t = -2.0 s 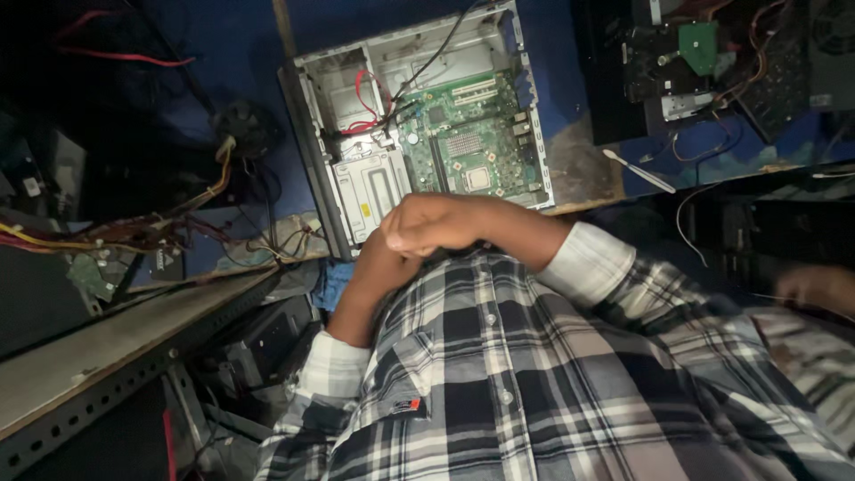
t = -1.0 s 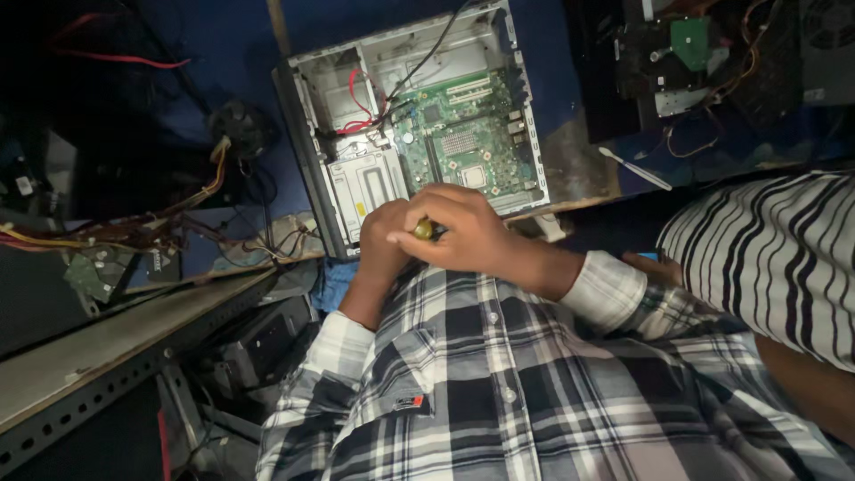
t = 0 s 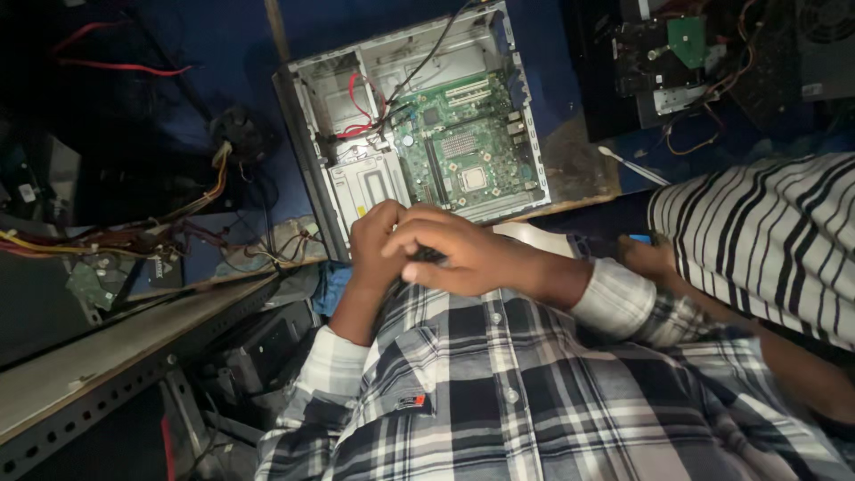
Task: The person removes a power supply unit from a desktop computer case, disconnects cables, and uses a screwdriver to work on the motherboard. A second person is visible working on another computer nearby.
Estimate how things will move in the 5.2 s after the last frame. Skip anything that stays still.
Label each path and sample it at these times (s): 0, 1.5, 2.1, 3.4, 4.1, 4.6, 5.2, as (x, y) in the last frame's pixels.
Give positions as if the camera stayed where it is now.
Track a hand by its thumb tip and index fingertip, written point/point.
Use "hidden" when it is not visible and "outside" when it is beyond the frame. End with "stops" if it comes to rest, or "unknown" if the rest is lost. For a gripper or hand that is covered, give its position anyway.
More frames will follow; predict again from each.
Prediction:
yellow-handled screwdriver: (412, 251) hidden (407, 221) hidden hidden hidden (432, 213)
left hand: (415, 230)/(403, 225) (419, 241)/(420, 223) (425, 219)/(400, 213) (436, 231)/(428, 204) (441, 227)/(443, 207) (440, 217)/(429, 195) (434, 216)/(428, 200)
right hand: (410, 270)/(396, 254) (400, 243)/(414, 256) (400, 240)/(410, 207) (441, 246)/(418, 214) (444, 235)/(425, 208) (436, 230)/(419, 210) (425, 233)/(425, 204)

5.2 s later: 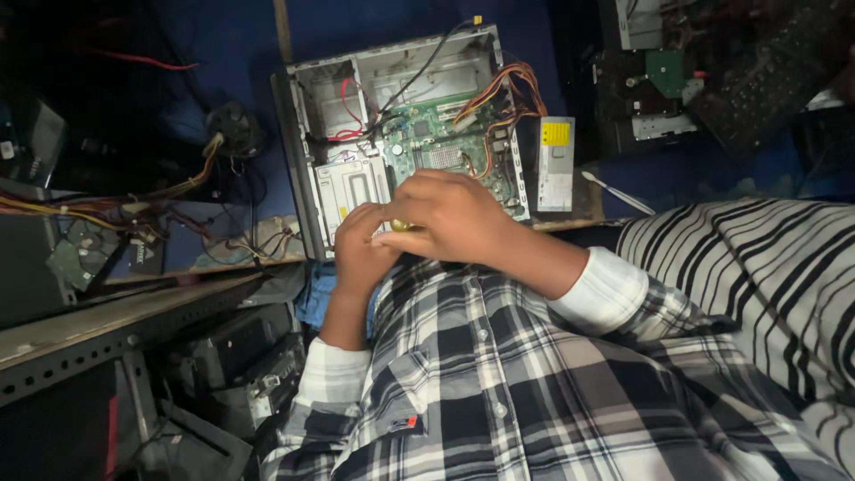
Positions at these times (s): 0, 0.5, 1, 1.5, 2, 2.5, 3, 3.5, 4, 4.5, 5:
yellow-handled screwdriver: (399, 224) (389, 224) (380, 224) (382, 221) (381, 224) (390, 223) (399, 222) (401, 224) (378, 218) (371, 217) (365, 202)
grey power supply with yellow label and cables: (552, 164) (552, 164) (552, 164) (558, 149) (577, 146) (588, 136) (571, 12) outside outside outside (369, 24)
left hand: (403, 227)/(399, 211) (413, 234)/(385, 219) (402, 222)/(386, 213) (407, 222)/(390, 211) (407, 219)/(387, 216) (413, 223)/(395, 215) (416, 223)/(397, 214) (396, 228)/(391, 210) (378, 217)/(372, 202) (368, 217)/(369, 196) (371, 201)/(357, 193)
right hand: (388, 243)/(391, 214) (394, 252)/(380, 224) (432, 212)/(430, 179) (534, 169)/(577, 157) (554, 167)/(606, 137) (563, 176)/(627, 129) (548, 82)/outside outside outside outside (344, 158)/(339, 152)

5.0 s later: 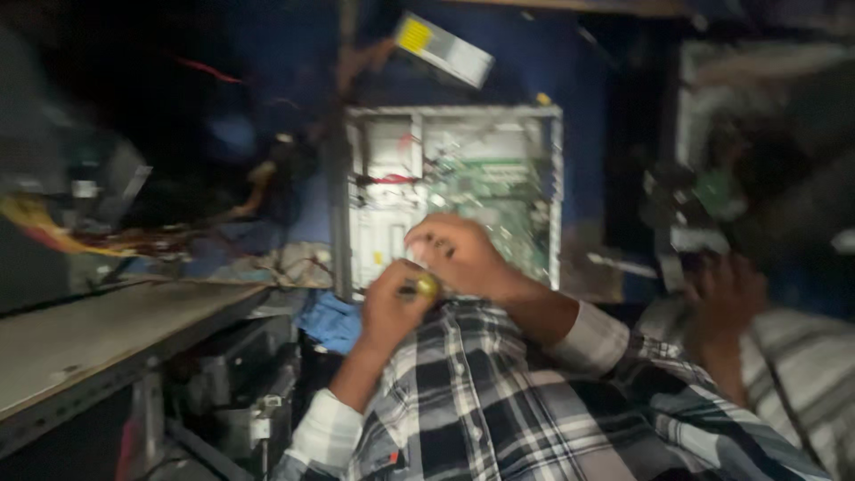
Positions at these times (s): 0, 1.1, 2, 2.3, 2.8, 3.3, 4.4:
yellow-handled screwdriver: (426, 285) (435, 329) (439, 318) (434, 326) (420, 353) (361, 384) (381, 338)
left hand: (432, 285)/(421, 274) (441, 329)/(431, 307) (443, 323)/(440, 311) (438, 326)/(437, 314) (435, 347)/(433, 340) (383, 366)/(372, 363) (405, 329)/(394, 322)
right hand: (420, 244)/(416, 237) (444, 353)/(425, 325) (465, 319)/(438, 297) (468, 298)/(461, 281) (457, 296)/(450, 286) (440, 289)/(443, 286) (585, 239)/(587, 237)

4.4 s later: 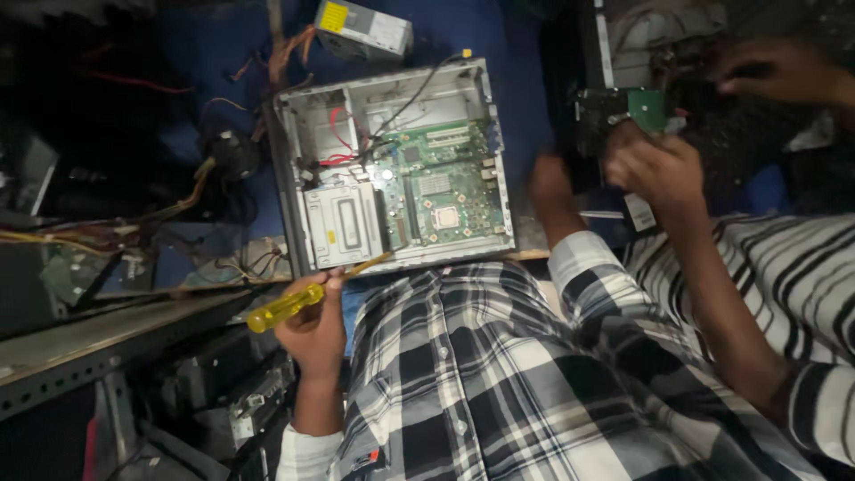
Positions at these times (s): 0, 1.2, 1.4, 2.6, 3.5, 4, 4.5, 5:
yellow-handled screwdriver: (310, 295) (390, 265) (415, 264) (398, 198) (400, 198) (402, 197) (381, 202) (381, 210)
left hand: (334, 283)/(322, 278) (394, 263)/(397, 245) (410, 259)/(410, 246) (396, 212)/(398, 198) (397, 208)/(400, 196) (395, 208)/(395, 197) (381, 210)/(381, 199) (378, 209)/(374, 192)
right hand: (534, 171)/(537, 168) (427, 289)/(413, 240) (413, 293)/(395, 252) (399, 218)/(393, 185) (399, 217)/(389, 186) (405, 216)/(393, 190) (372, 241)/(359, 194) (344, 218)/(377, 227)

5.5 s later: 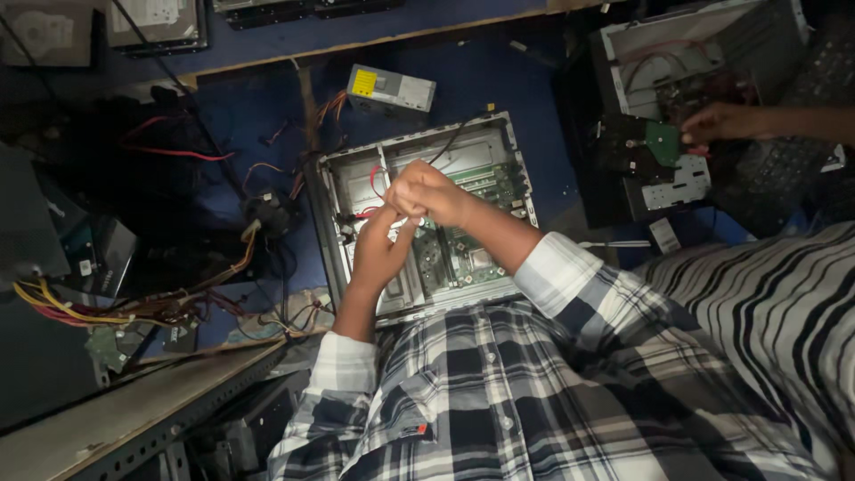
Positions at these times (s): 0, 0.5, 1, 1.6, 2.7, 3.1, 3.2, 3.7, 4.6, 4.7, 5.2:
yellow-handled screwdriver: (404, 202) (402, 190) (396, 205) (404, 195) (399, 200) (398, 201) (399, 206) (402, 212) (407, 223) (405, 217) (410, 215)
left hand: (416, 221)/(413, 208) (410, 212)/(403, 207) (411, 210)/(395, 199) (406, 208)/(400, 200) (410, 207)/(399, 182) (402, 204)/(393, 200) (403, 203)/(390, 206) (413, 218)/(404, 199) (414, 226)/(399, 216) (413, 225)/(399, 212) (412, 220)/(400, 206)
right hand: (402, 184)/(423, 210) (379, 200)/(399, 192) (393, 213)/(384, 192) (385, 205)/(393, 181) (405, 213)/(376, 191) (391, 218)/(392, 189) (387, 222)/(409, 201) (420, 227)/(385, 204) (407, 238)/(392, 208) (404, 235)/(397, 213) (412, 230)/(391, 200)

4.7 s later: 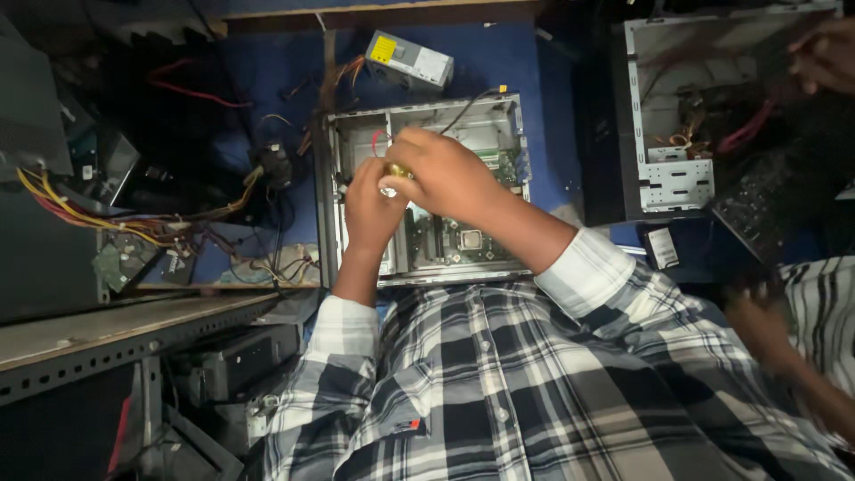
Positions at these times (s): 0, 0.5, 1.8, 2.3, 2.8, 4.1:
yellow-handled screwdriver: (398, 171) (403, 169) (314, 235) (335, 234) (348, 223) (436, 148)
left hand: (406, 183)/(394, 167) (405, 178)/(396, 161) (322, 229)/(304, 232) (342, 232)/(319, 229) (359, 222)/(338, 219) (441, 161)/(436, 146)
right hand: (392, 187)/(389, 164) (400, 181)/(383, 146) (427, 172)/(427, 168) (508, 152)/(506, 151) (569, 186)/(567, 188) (436, 163)/(426, 122)

